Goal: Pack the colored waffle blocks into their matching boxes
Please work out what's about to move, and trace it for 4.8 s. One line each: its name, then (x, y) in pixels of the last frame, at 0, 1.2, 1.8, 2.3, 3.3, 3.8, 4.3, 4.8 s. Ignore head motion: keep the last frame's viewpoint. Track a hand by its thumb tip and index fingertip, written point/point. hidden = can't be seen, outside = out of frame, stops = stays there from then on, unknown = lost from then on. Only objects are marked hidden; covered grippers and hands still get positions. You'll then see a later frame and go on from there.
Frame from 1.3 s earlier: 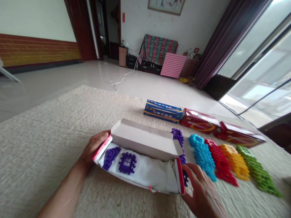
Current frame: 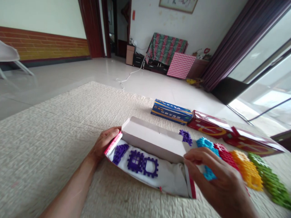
solid purple waffle block: hidden (204, 176) (152, 166) (148, 168) (151, 168) stops
solid purple waffle block: hidden hidden hidden hidden hidden (192, 168) (199, 170) (167, 173)
right hand: (187, 162)/(184, 160) (201, 182)/(210, 172) (156, 174)/(152, 158) (147, 165)/(143, 165) (209, 167)/(205, 163) (191, 175)/(189, 161) (202, 180)/(203, 160) (181, 180)/(181, 161)

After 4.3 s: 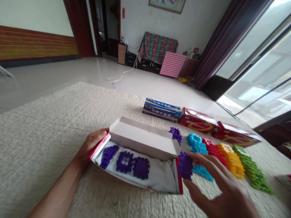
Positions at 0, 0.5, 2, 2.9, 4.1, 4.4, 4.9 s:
solid purple waffle block: (185, 165) (157, 173) stops
right hand: (188, 175)/(189, 155) (169, 177)/(169, 158) (144, 171)/(142, 171) (131, 167)/(124, 159) (141, 167)/(137, 163) (141, 178)/(138, 166) (144, 173)/(136, 163)

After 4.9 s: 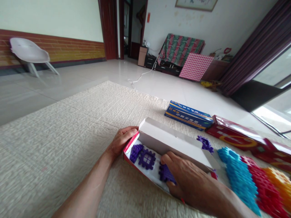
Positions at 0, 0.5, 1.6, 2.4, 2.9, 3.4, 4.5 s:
open red and white cardboard box: (169, 159) (169, 159) (171, 165) (164, 162) (161, 160) (162, 161) (169, 160)
purple square waffle block: hidden hidden hidden (220, 178) (233, 187) (227, 198) (181, 179)
right hand: (172, 181)/(163, 168) (173, 181)/(160, 168) (249, 176)/(248, 175) (218, 181)/(218, 169) (228, 189)/(226, 184) (222, 194)/(218, 193) (173, 182)/(172, 174)

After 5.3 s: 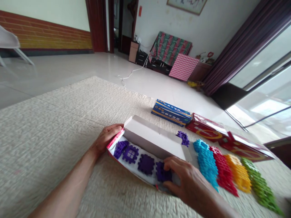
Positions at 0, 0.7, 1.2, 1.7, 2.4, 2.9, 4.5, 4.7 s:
purple square waffle block: (164, 171) (167, 174) (167, 174) (160, 172) (157, 173) (155, 172) (157, 173) (157, 173)
purple arch-opening waffle block: hidden hidden hidden hidden hidden hidden (186, 171) (186, 181)
left hand: (123, 128)/(128, 128) (122, 128)/(128, 127) (122, 129)/(121, 137) (119, 125)/(114, 135) stops
right hand: (169, 183)/(165, 173) (184, 175)/(184, 174) unknown

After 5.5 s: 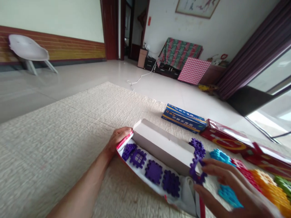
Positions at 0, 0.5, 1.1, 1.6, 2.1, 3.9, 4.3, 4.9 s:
purple arch-opening waffle block: (197, 171) (161, 174) (153, 172) stops
solid purple waffle block: hidden hidden hidden (203, 172) (218, 175) (172, 183) stops
purple window waffle block: hidden hidden hidden hidden hidden (202, 167) (201, 174) (208, 175)
right hand: (198, 183)/(203, 169) (158, 183)/(157, 171) (212, 178)/(212, 175) (197, 174)/(200, 160) (212, 174)/(221, 163) (202, 173)/(203, 160) (196, 175)/(198, 165) (203, 174)/(208, 167)

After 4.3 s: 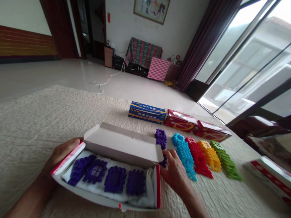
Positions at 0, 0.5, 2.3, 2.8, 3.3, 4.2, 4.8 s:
purple window waffle block: (164, 160) (169, 159) (94, 172) stops
purple open-frame waffle block: hidden hidden (163, 147) (166, 154) (168, 161) (125, 177) (116, 178)
left hand: (82, 139)/(91, 139) (80, 140)/(78, 152) unknown
right hand: (160, 163)/(161, 153) (163, 161)/(168, 152) (163, 155)/(160, 142) (168, 151)/(166, 150) (162, 161)/(165, 157) (115, 192)/(110, 178) (174, 149)/(172, 147)

